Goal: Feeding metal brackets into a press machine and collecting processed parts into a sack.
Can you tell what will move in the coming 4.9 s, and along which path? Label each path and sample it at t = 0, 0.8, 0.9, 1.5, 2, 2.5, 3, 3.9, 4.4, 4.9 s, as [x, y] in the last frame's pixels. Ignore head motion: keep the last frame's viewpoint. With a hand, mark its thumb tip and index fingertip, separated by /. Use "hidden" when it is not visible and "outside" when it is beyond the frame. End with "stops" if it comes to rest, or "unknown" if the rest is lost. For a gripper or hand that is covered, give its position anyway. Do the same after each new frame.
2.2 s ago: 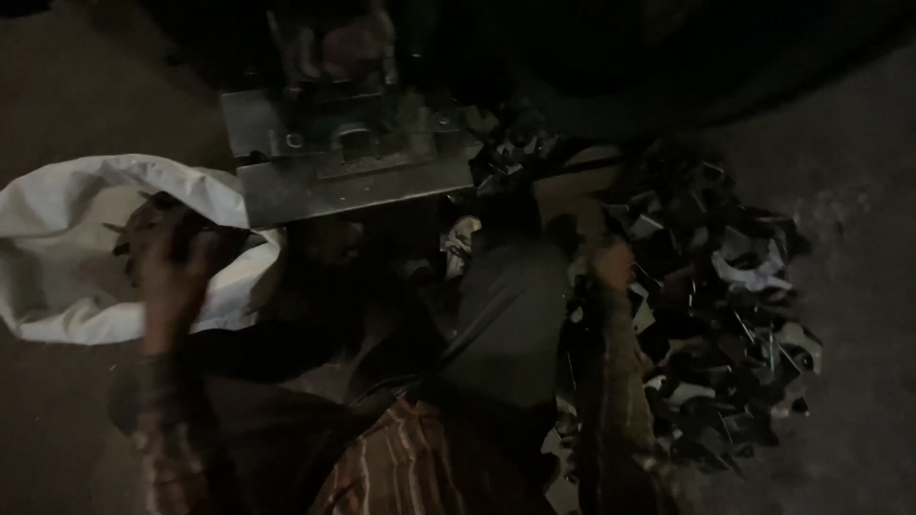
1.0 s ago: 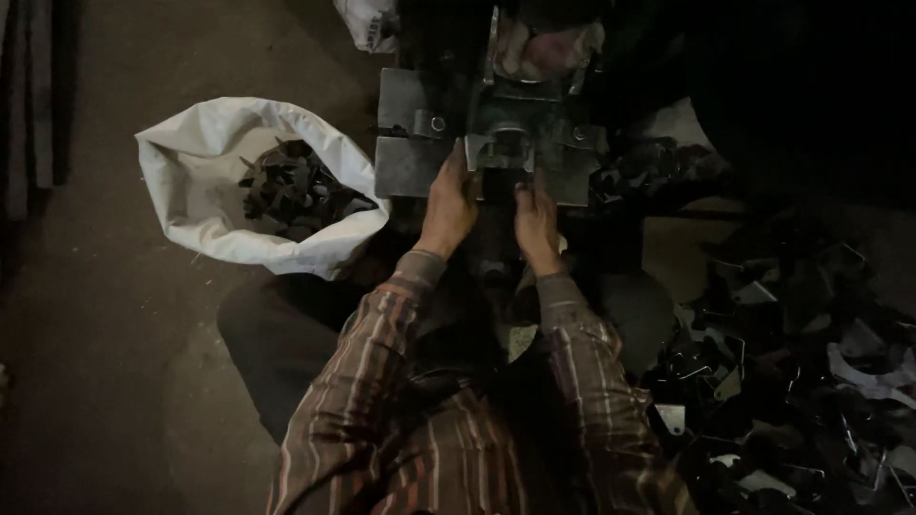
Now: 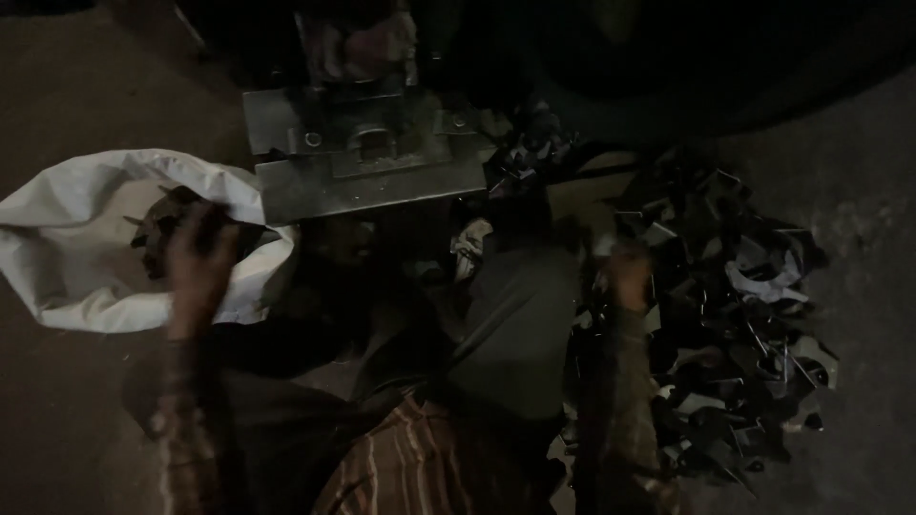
notched metal bracket: [607, 237] [388, 153] [389, 157] [221, 183] hidden hidden hidden hidden hidden hidden
notched metal bracket: hidden hidden hidden hidden hidden [548, 199] [399, 185] [388, 164] [193, 224] hidden
left hand: [229, 231]/[215, 206] [373, 184]/[341, 145] [370, 183]/[339, 144] [215, 197]/[211, 188] [313, 253]/[306, 227] [437, 281]/[431, 224] [375, 230]/[364, 214] [364, 184]/[343, 158] [182, 215]/[143, 189] [386, 254]/[374, 207]
right hand: [599, 248]/[597, 244] [424, 180]/[428, 161] [419, 180]/[424, 159] [528, 254]/[532, 237] [640, 278]/[650, 272] [554, 226]/[548, 227] [424, 194]/[439, 180] [407, 185]/[420, 164] [599, 275]/[615, 281] [630, 209]/[625, 200]

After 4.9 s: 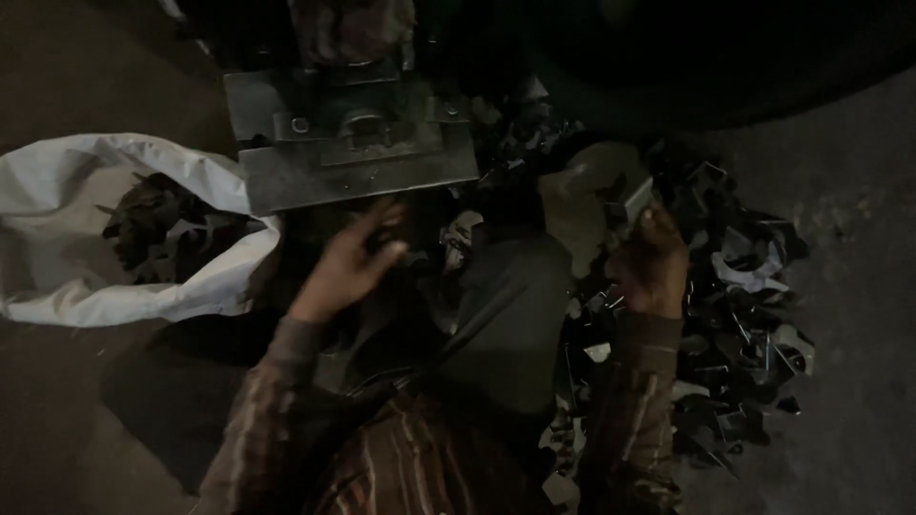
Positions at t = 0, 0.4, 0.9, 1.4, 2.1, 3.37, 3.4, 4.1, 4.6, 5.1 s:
notched metal bracket: [630, 207] [415, 172] [404, 149] [175, 189] [216, 237] [216, 237] [216, 237] [216, 237] [216, 237] hidden
notched metal bracket: hidden hidden hidden hidden hidden [416, 212] [413, 209] [404, 135] [397, 136] [238, 160]
left hand: [395, 247]/[385, 199] [384, 199]/[362, 164] [373, 173]/[341, 135] [193, 205]/[182, 186] [317, 259]/[310, 236] [433, 250]/[424, 213] [427, 248]/[417, 214] [379, 163]/[359, 129] [379, 165]/[358, 131] [211, 192]/[203, 163]
right hand: [637, 212]/[632, 203] [447, 193]/[443, 175] [422, 180]/[432, 150] [562, 262]/[561, 244] [618, 295]/[620, 292] [437, 242]/[425, 211] [433, 240]/[425, 201] [425, 161]/[446, 137] [416, 172]/[438, 150] [575, 244]/[581, 221]

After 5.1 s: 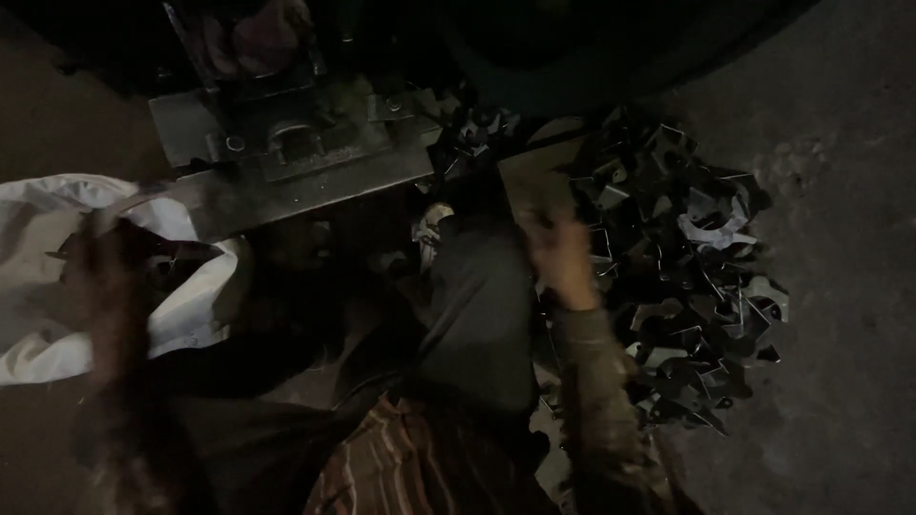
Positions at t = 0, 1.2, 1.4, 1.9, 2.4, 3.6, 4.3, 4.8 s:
pale gray metal bracket: [716, 229] [427, 207] [350, 190] [319, 157] hidden hidden hidden hidden
notched metal bracket: hidden hidden hidden hidden hidden [314, 174] [270, 190] hidden
left hand: [118, 242]/[103, 211] [357, 278]/[340, 222] [325, 235]/[304, 198] [295, 190]/[256, 149] [132, 248]/[120, 230] [303, 209]/[287, 183] [238, 202]/[245, 193] [127, 267]/[88, 237]
right hand: [526, 226]/[528, 202] [488, 224]/[478, 208] [397, 195]/[391, 177] [347, 188]/[357, 152] [473, 221]/[475, 189] [362, 193]/[365, 167] [337, 207]/[337, 184] [588, 245]/[597, 238]

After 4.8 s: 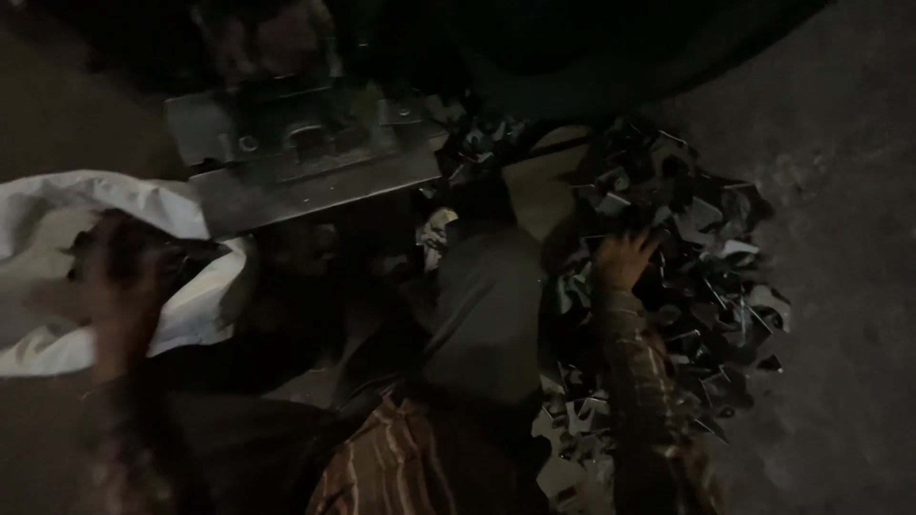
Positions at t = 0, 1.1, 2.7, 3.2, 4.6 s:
left hand: [156, 255]/[120, 224] [367, 260]/[377, 221] unknown
right hand: [605, 248]/[614, 242] [473, 249]/[474, 245] [616, 285]/[622, 278] [619, 288]/[638, 286] [414, 225]/[411, 186]

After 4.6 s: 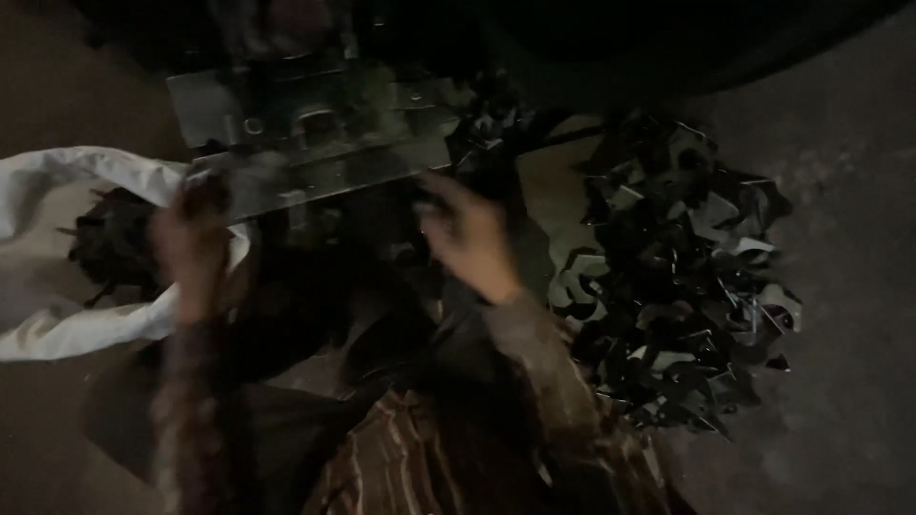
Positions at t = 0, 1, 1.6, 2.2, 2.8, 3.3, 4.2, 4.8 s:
notched metal bracket: hidden [461, 156] [330, 127] [318, 134] hidden hidden hidden hidden
left hand: [211, 196]/[212, 184] [435, 237]/[401, 179] [311, 166]/[278, 130] [293, 153]/[283, 145] [193, 239]/[163, 206] [284, 250]/[272, 222] [320, 266]/[306, 240] [325, 278]/[315, 255]
right hand: [437, 212]/[436, 171] [503, 170]/[525, 184] [359, 143]/[377, 132] [349, 162]/[370, 153] [600, 217]/[605, 240] [591, 244]/[600, 254] [626, 218]/[625, 220] [657, 206]/[659, 202]

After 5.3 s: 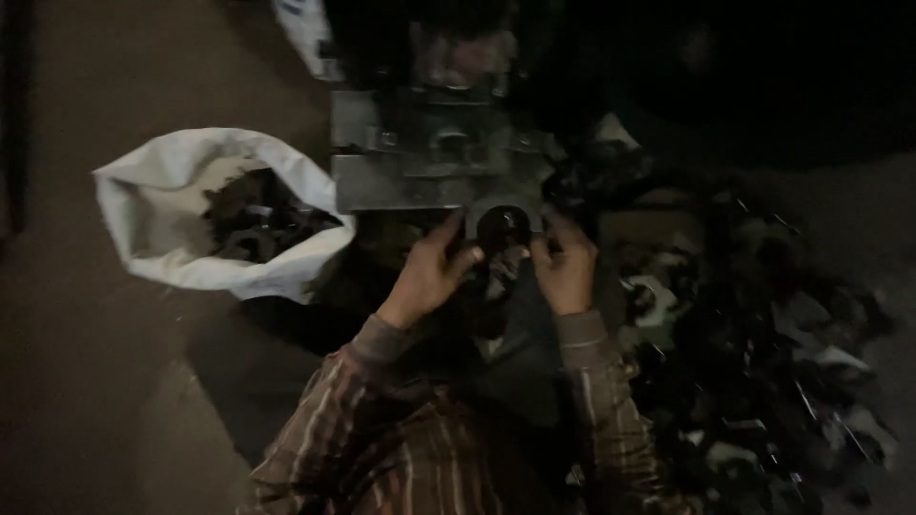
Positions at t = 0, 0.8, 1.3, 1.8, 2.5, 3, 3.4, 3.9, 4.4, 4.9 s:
notched metal bracket: [504, 215] [456, 146] [256, 173] hidden hidden hidden hidden hidden hidden hidden
notched metal bracket: [653, 303] [653, 303] [668, 284] [684, 265] [441, 159] [304, 180] hidden hidden hidden hidden
notched metal bracket: hidden hidden hidden hidden hidden hidden [646, 245] [532, 184] [449, 159] [306, 172]
left hand: [479, 255]/[463, 210] [436, 170]/[415, 132] [257, 191]/[255, 178] [414, 242]/[414, 214] [418, 182]/[400, 144] [286, 205]/[283, 193] [321, 214]/[312, 188] [485, 218]/[473, 186] [420, 184]/[401, 137] [302, 199]/[296, 176]
right hand: [542, 235]/[550, 210] [477, 185]/[496, 168] [633, 262]/[641, 262] [670, 289]/[682, 294] [462, 184]/[483, 165] [545, 232]/[547, 210] [645, 257]/[657, 254] [555, 177]/[578, 177] [470, 185]/[479, 175] [598, 241]/[600, 228]

